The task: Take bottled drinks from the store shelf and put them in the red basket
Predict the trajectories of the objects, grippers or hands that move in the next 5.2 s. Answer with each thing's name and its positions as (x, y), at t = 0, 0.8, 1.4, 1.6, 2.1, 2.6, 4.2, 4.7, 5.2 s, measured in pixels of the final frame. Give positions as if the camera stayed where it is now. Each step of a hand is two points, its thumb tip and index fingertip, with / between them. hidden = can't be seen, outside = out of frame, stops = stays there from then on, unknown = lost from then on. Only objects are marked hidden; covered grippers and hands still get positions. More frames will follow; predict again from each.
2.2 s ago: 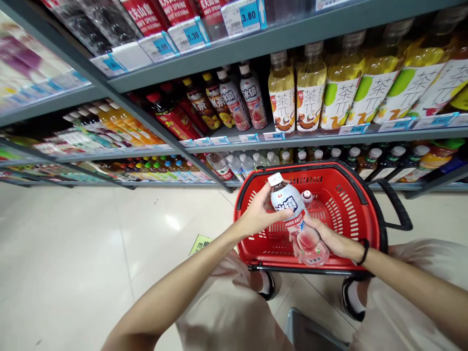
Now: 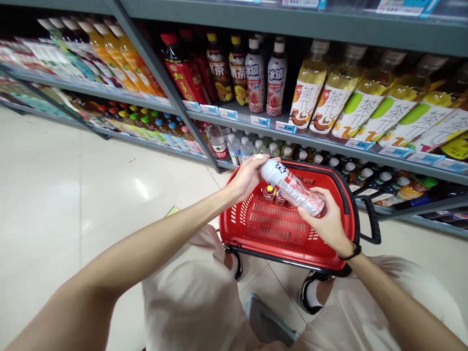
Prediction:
white-capped peach drink bottle: (291, 187) (292, 186) (291, 188) (291, 188) (283, 200) (281, 216) (309, 202) stops
white-capped peach drink bottle: (276, 80) (276, 80) (276, 80) (276, 80) (276, 80) (276, 80) (276, 80) (272, 87) (269, 93)
left hand: (268, 158)/(270, 158) (272, 160)/(274, 155) (272, 160)/(274, 153) (272, 161)/(274, 155) (287, 179)/(285, 172) (296, 217)/(289, 208) (320, 201)/(315, 193) unknown
right hand: (298, 209)/(309, 191) (301, 206)/(309, 200) (297, 211)/(309, 199) (298, 211)/(309, 199) (282, 227)/(289, 205) (290, 239)/(284, 241) (278, 265)/(277, 253) (286, 271)/(280, 250) (283, 271)/(281, 249)

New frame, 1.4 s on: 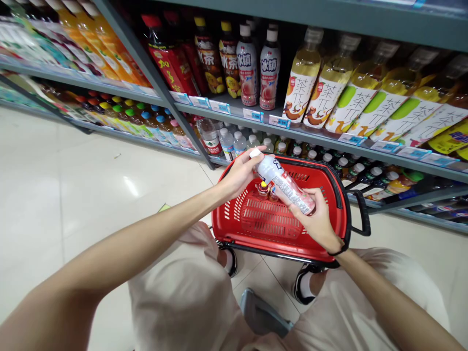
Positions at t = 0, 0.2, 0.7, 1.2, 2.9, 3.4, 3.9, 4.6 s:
white-capped peach drink bottle: (284, 183) (285, 183) (277, 195) (275, 212) (303, 198) stops
white-capped peach drink bottle: (269, 70) (269, 70) (269, 70) (269, 70) (269, 70) (265, 79) (263, 86) (280, 185)
left hand: (265, 155)/(267, 148) (265, 155)/(267, 149) (280, 174)/(279, 167) (289, 212)/(283, 203) (313, 196)/(309, 189) unknown
right hand: (291, 206)/(302, 194) (291, 206)/(302, 194) (275, 223)/(283, 201) (284, 234)/(278, 236) (272, 260)/(271, 248) (279, 265)/(274, 245) (277, 265)/(275, 244) (280, 200)/(271, 211)

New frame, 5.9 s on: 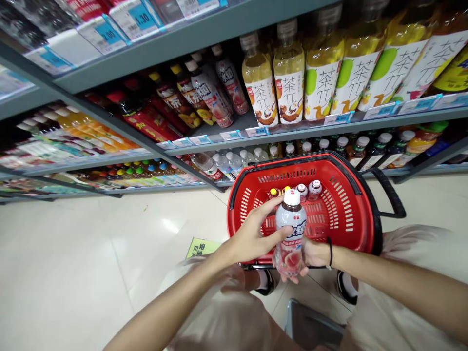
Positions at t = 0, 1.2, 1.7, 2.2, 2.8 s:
white-capped peach drink bottle: (290, 235) (286, 246) (294, 252) (280, 232) (272, 197)
left hand: (288, 230)/(289, 198) (294, 227)/(270, 208) (298, 238)/(287, 215) (279, 217)/(270, 199) (245, 176)/(250, 172)

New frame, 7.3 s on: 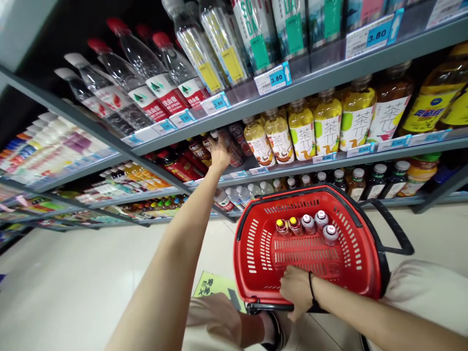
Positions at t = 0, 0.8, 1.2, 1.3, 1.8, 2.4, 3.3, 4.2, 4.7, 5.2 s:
white-capped peach drink bottle: (233, 176) (254, 254) (261, 258) (255, 265) (266, 270) (253, 238) (252, 226) (255, 235) (254, 231) (254, 231)

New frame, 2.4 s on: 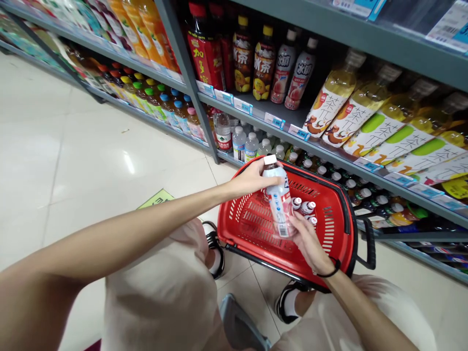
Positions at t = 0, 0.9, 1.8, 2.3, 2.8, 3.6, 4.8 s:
white-capped peach drink bottle: (279, 197) (289, 186) (286, 196) (285, 192) (286, 191) (291, 193) (283, 192)
left hand: (285, 182)/(281, 169) (280, 170)/(285, 156) (284, 168)/(280, 169) (277, 160)/(278, 168) (275, 160)/(277, 166) (282, 168)/(281, 165) (275, 159)/(279, 169)
right hand: (288, 216)/(283, 209) (307, 207)/(310, 196) (307, 207)/(285, 223) (290, 224)/(303, 205) (293, 221)/(308, 207) (317, 210)/(290, 227) (287, 225)/(302, 205)

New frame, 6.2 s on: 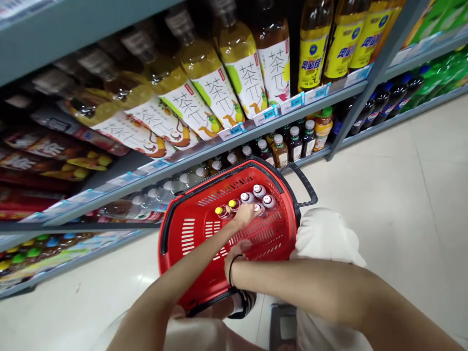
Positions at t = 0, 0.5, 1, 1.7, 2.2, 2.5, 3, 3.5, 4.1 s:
yellow tea bottle with white and brown label: (121, 125) (121, 125) (121, 125) (121, 125) (115, 131) (74, 156) (186, 243) (202, 262) (202, 276)
left hand: (264, 208)/(255, 213) (259, 214)/(259, 203) (260, 214)/(260, 203) (120, 143)/(104, 142) (133, 130)/(81, 116) (99, 152)/(23, 151) (128, 244)/(146, 225) (165, 255)/(178, 231) (173, 278)/(175, 246)

